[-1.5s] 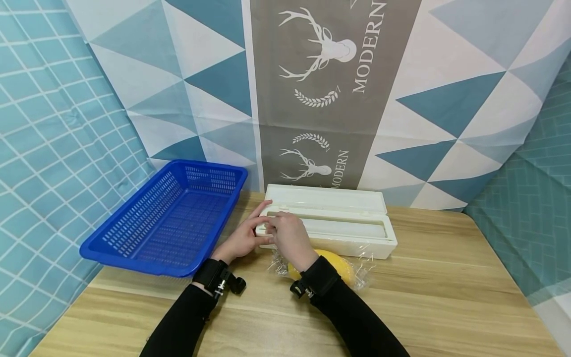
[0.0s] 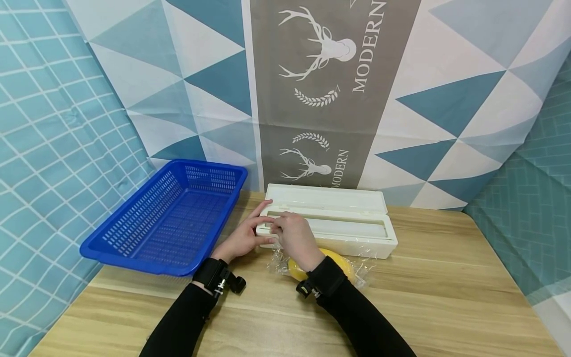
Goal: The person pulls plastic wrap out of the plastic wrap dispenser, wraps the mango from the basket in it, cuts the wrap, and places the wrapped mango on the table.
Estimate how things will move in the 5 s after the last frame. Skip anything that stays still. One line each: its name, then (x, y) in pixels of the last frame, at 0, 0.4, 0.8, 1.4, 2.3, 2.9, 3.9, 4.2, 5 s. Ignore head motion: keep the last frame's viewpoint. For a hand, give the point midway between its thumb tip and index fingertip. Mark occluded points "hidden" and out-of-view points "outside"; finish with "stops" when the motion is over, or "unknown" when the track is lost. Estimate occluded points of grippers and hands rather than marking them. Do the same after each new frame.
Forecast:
right hand: (267, 231) (268, 232) (269, 232) (270, 231) (272, 232) (275, 232) (277, 233) stops

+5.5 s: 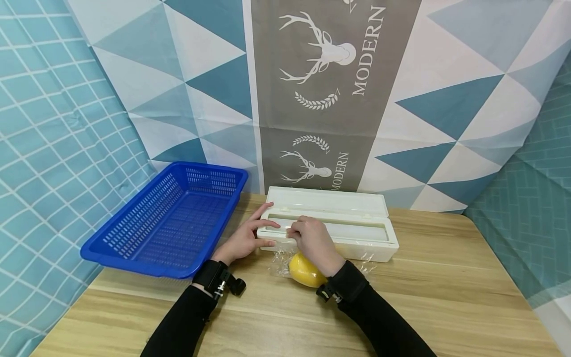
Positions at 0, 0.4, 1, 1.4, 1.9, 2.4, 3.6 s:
small green slide cutter: (289, 233) (290, 234) (292, 234) (295, 234) (297, 234) (299, 235) (306, 236)
right hand: (282, 236) (284, 236) (287, 237) (290, 237) (291, 237) (294, 237) (300, 239)

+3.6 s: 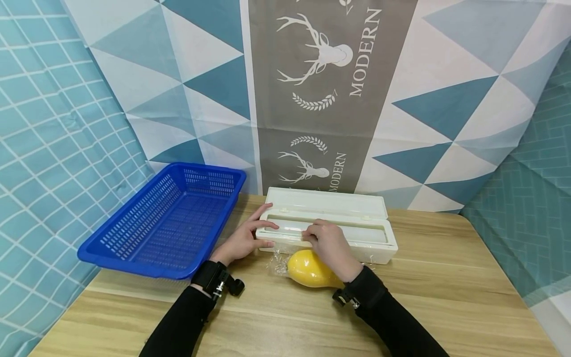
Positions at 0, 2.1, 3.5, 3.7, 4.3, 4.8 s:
small green slide cutter: (304, 236) (313, 238) (320, 239) stops
right hand: (298, 240) (308, 241) (315, 242) stops

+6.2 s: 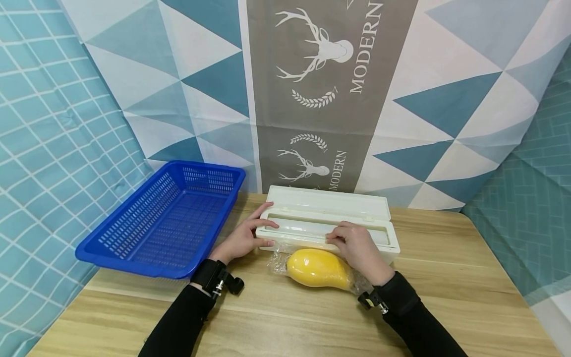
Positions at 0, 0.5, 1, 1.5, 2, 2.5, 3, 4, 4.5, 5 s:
small green slide cutter: (327, 239) (330, 239) (332, 239) (333, 240) (337, 241) (339, 242) (341, 241) (345, 242) (347, 242) (351, 243)
right hand: (323, 243) (325, 243) (327, 244) (329, 245) (332, 245) (334, 245) (337, 246) (341, 247) (342, 247) (346, 247)

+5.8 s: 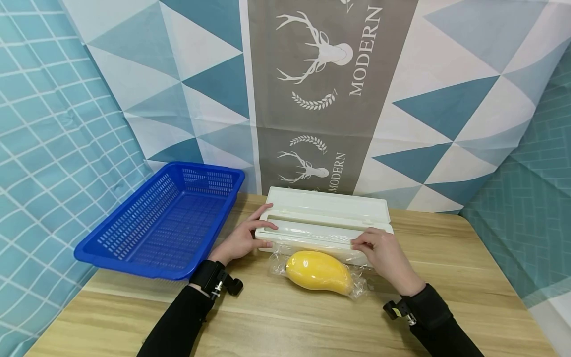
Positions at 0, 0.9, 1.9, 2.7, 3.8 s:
small green slide cutter: (353, 245) (357, 245) (362, 246) (365, 246) (370, 247)
right hand: (349, 250) (354, 250) (359, 251) (361, 251) (367, 252)

